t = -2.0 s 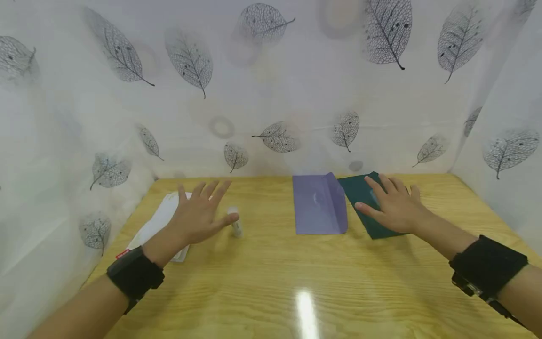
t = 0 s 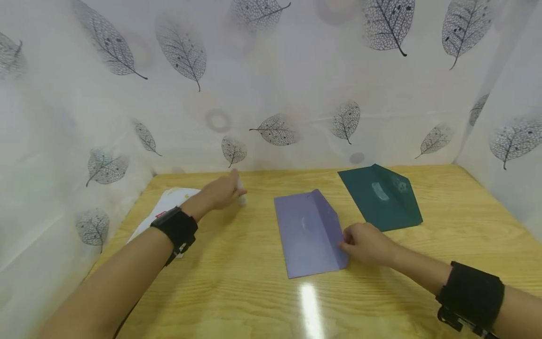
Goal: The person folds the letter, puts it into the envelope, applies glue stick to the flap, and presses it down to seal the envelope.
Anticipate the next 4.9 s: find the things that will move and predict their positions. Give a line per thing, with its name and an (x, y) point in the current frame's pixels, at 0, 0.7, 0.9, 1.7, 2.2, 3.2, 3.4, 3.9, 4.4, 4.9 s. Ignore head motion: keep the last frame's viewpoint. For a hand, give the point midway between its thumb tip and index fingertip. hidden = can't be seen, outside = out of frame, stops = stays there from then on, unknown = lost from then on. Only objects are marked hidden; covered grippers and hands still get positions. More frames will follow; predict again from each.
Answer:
purple envelope: (308, 234) (302, 264) stops
white letter sheet with gold corners: (165, 207) (165, 207) (165, 207) (165, 207) (165, 207) (165, 207) (175, 221) (176, 221) (177, 220) (174, 226)
left hand: (242, 184) (242, 178) (242, 175) (214, 168) (191, 183) (173, 212) (172, 216) (172, 216) (165, 216) (165, 216)
right hand: (344, 249) (339, 287) (338, 288) (332, 271) (335, 267) (337, 274) stops

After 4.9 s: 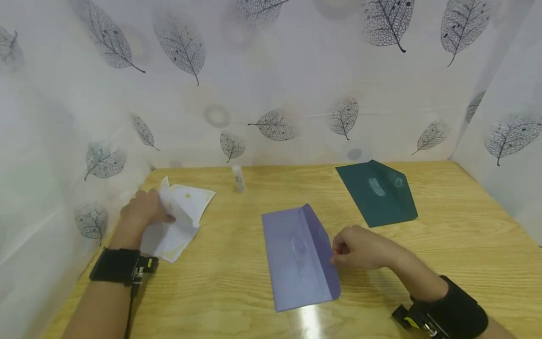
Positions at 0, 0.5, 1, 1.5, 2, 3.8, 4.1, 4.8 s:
white letter sheet with gold corners: (177, 220) (181, 219) (190, 211) (206, 200) (227, 202) (291, 253) (295, 258) (300, 292)
left hand: (164, 210) (167, 211) (179, 201) (182, 191) (205, 193) (255, 219) (255, 223) (279, 257)
right hand: (336, 264) (336, 263) (336, 263) (335, 256) (326, 230) (334, 228) (338, 225) (320, 247)

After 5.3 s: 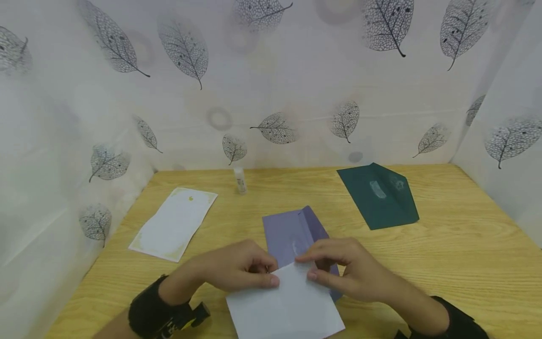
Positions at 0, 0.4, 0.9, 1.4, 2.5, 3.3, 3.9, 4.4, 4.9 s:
purple envelope: (298, 248) (298, 248) (298, 248) (298, 248) (298, 248) (302, 262) (299, 271) stops
white letter sheet with gold corners: (286, 303) (283, 273) (288, 237) (294, 239) (329, 194) (342, 181) (336, 185) (318, 202) (311, 209)
left hand: (270, 284) (267, 254) (263, 229) (274, 234) (266, 240) (267, 266) (257, 284) (261, 258) (261, 265)
right hand: (305, 267) (310, 245) (317, 250) (322, 247) (348, 216) (346, 210) (341, 216) (336, 223) (336, 223)

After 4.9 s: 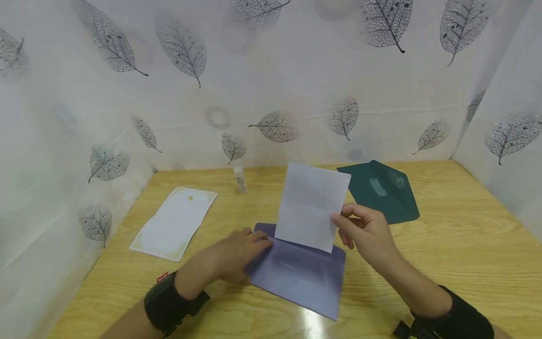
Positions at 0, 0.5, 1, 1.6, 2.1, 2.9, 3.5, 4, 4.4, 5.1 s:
white letter sheet with gold corners: (311, 207) (307, 218) (308, 217) (310, 215) (311, 222) (312, 232) (311, 241) (306, 248) (299, 247) (308, 249)
right hand: (335, 221) (331, 223) (331, 222) (332, 219) (328, 221) (328, 221) (322, 231) (318, 250) (317, 255) (321, 247)

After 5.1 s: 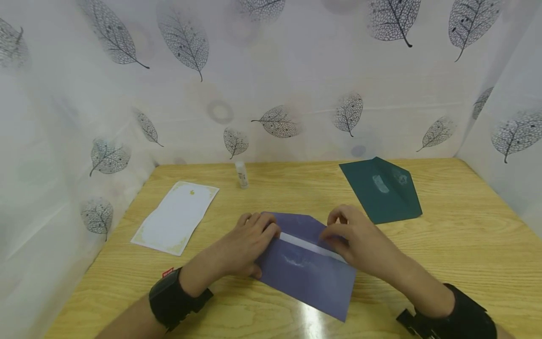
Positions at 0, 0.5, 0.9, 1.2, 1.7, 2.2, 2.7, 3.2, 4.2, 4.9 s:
purple envelope: (307, 265) (306, 265) (306, 264) (306, 263) (302, 254) stops
white letter sheet with gold corners: (310, 247) (312, 248) (314, 248) (315, 247) (320, 245) (323, 249) (324, 251) (325, 252) (317, 232) (317, 232)
white glue stick: (242, 177) (242, 177) (242, 177) (242, 177) (242, 177) (242, 177) (245, 179) (245, 191) (313, 230) (326, 253)
translucent glue stick cap: (240, 165) (240, 165) (240, 165) (240, 165) (240, 165) (241, 169) (241, 173) (242, 177) (291, 223) (306, 251)
left hand: (269, 259) (269, 256) (272, 250) (272, 243) (247, 195) (245, 175) (246, 176) (247, 180) (295, 228) (316, 260)
right hand: (324, 244) (327, 245) (327, 247) (328, 247) (332, 249) (333, 257) (332, 260) (333, 263) (320, 233) (316, 257)

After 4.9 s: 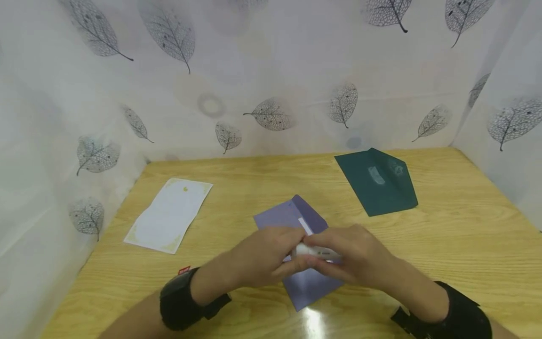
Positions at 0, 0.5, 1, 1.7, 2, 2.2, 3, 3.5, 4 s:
white glue stick: (318, 252) (311, 259) (316, 254) (322, 249) (330, 241) (330, 237) (335, 223) (327, 216) (317, 233)
translucent glue stick cap: (297, 250) hidden hidden (288, 244) (272, 218) hidden hidden hidden (227, 208)
left hand: (309, 257) (306, 263) (309, 262) (289, 251) (264, 219) (253, 204) (235, 203) (246, 197) (299, 228)
right hand: (309, 255) (305, 260) (307, 260) (314, 248) (321, 236) (323, 232) (330, 222) (320, 217) (317, 233)

